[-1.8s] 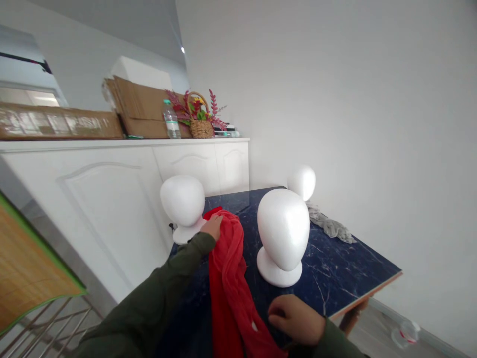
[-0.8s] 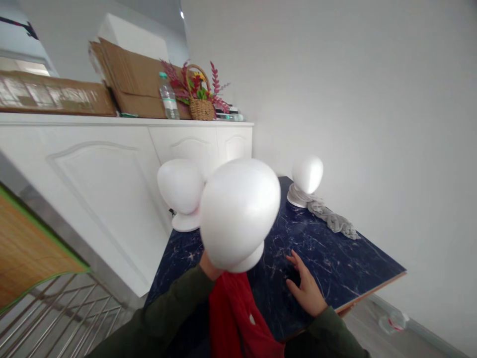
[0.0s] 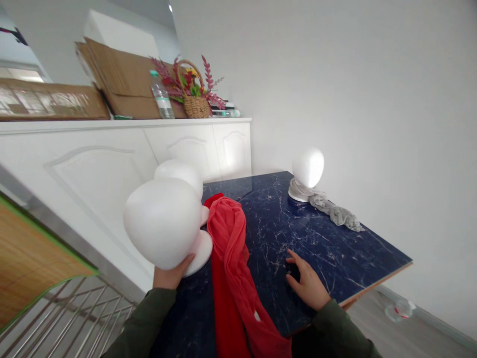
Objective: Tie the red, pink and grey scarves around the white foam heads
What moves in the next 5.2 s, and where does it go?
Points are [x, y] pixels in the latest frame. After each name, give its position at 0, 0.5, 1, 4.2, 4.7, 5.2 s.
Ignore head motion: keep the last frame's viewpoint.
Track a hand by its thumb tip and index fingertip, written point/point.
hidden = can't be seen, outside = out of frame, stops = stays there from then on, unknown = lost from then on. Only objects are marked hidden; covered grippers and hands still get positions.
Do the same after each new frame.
white foam head: [307, 171] [307, 171] [307, 171] hidden [296, 193] [291, 201]
grey scarf: [328, 208] [328, 208] [328, 205] hidden hidden [303, 276]
left hand: [192, 254]/[173, 241] [238, 315]/[239, 300] [276, 266]/[279, 253] [275, 267]/[278, 253] [265, 241]/[262, 227] [269, 240]/[276, 236]
right hand: [292, 275]/[290, 251] [291, 273]/[288, 253] [315, 214]/[317, 206] unknown

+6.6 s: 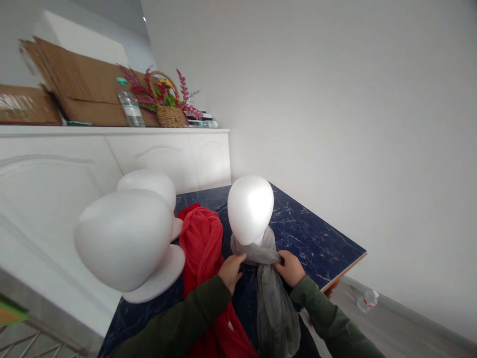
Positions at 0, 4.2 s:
white foam head: [250, 213] [262, 214]
grey scarf: [268, 278] [221, 262]
right hand: [275, 263]/[275, 263] [280, 258]/[286, 241]

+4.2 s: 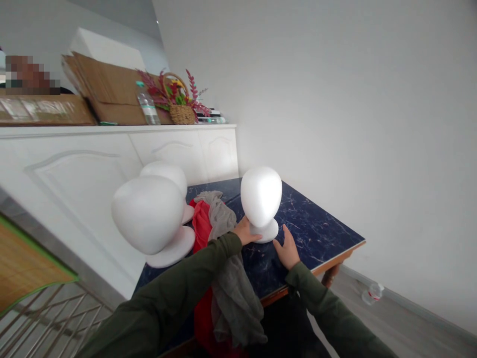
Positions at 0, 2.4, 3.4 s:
white foam head: [261, 201] [105, 279] [105, 279]
left hand: [262, 237]/[258, 216] [285, 244]/[285, 236] [265, 233]/[267, 228]
right hand: [276, 240]/[283, 226] [272, 238]/[274, 240] [263, 232]/[264, 230]

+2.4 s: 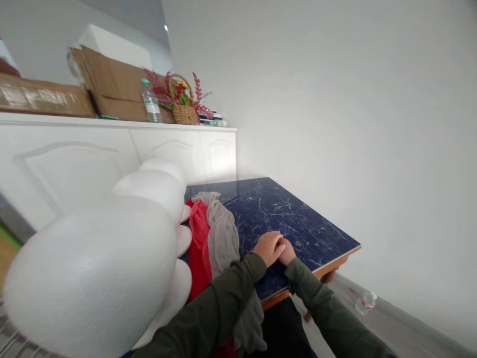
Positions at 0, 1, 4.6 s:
left hand: [285, 245]/[285, 238] [265, 235]/[266, 230] [220, 209]/[220, 213]
right hand: [272, 240]/[273, 242] [263, 233]/[263, 231] [262, 267]/[270, 258]

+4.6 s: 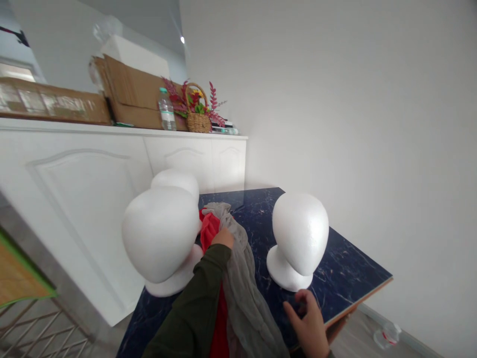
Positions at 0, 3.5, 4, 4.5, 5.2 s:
white foam head: [299, 239] [299, 239] [299, 239] [299, 239] [297, 224]
grey scarf: [242, 278] [311, 314] [302, 309] [290, 273] [287, 281]
left hand: [235, 226]/[235, 230] [305, 300]/[303, 297] [302, 288]/[306, 286] [268, 260]/[270, 248] [272, 262]/[272, 250]
right hand: [285, 300]/[293, 288] [302, 288]/[299, 285] [313, 283]/[301, 283] [339, 273]/[339, 270] [311, 247]/[302, 252]

